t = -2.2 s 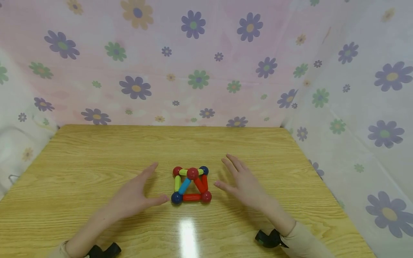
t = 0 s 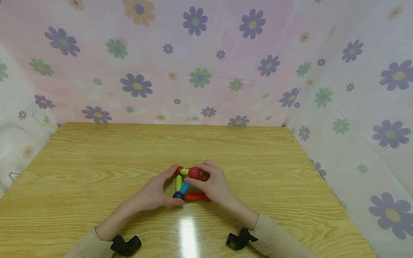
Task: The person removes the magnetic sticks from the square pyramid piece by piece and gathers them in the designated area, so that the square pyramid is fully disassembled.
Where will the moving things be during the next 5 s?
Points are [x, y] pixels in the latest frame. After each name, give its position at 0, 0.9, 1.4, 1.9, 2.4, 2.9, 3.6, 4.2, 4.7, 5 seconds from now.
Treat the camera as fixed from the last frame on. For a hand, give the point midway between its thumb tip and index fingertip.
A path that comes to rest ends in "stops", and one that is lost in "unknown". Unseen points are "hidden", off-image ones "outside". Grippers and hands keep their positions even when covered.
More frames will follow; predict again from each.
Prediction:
red magnetic ball: [194, 173] [197, 172] [211, 172] [224, 174] [230, 178] [231, 180] [233, 175] [223, 153] [220, 143] [219, 140]
red magnetic stick: hidden [203, 184] [208, 186] [214, 186] [218, 187] stops
right hand: [191, 177] [193, 175] [208, 176] [221, 178] [228, 181] [230, 185] [231, 178] [224, 152] [223, 142] [223, 139]

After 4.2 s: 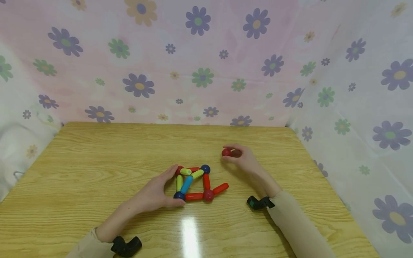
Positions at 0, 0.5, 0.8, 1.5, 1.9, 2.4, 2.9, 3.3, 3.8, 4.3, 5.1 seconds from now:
red magnetic ball: [226, 153] [222, 144] [222, 141] stops
right hand: [227, 153] [225, 143] [225, 139] [222, 139] [224, 138] [223, 139] [223, 138] [223, 139] [227, 137] [225, 154] [218, 190]

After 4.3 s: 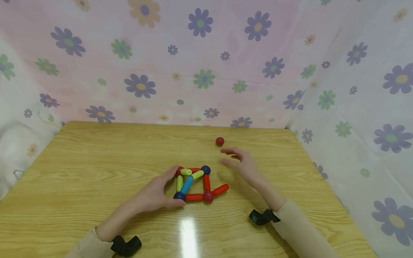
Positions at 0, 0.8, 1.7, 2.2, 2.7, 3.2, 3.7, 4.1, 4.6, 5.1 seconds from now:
red magnetic stick: [221, 189] [220, 189] [222, 192] [222, 192] [222, 192] [222, 192] [223, 191] [224, 191] [229, 178] [233, 154]
right hand: [225, 155] [218, 191] [218, 196] [218, 196] [218, 198] [218, 197] [219, 197] [221, 195] [224, 180] [232, 155]

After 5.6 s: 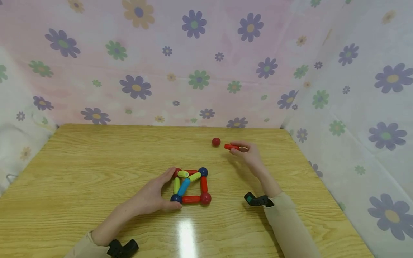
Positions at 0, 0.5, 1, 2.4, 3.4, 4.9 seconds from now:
right hand: [234, 147] [236, 150] [236, 151] [241, 146] [204, 167] [197, 178]

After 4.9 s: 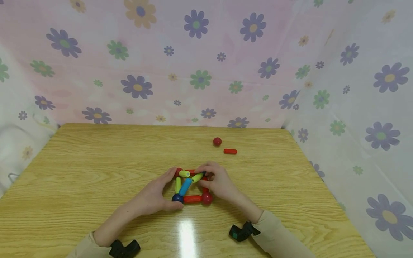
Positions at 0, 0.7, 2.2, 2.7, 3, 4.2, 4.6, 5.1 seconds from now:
yellow-green magnetic stick: [197, 177] [203, 172] [217, 170] [224, 163] [228, 158] stops
right hand: [199, 179] [204, 174] [214, 173] [221, 164] [227, 159] [239, 156] stops

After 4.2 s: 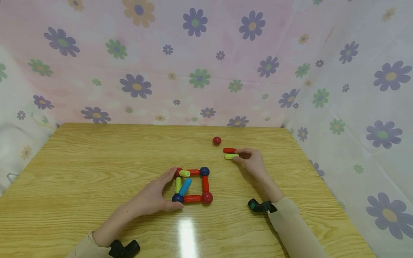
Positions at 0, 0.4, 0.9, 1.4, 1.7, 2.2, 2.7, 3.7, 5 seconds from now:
right hand: [238, 155] [239, 156] [239, 156] [240, 155] [240, 155] [239, 152] [222, 154] [185, 170] [187, 171]

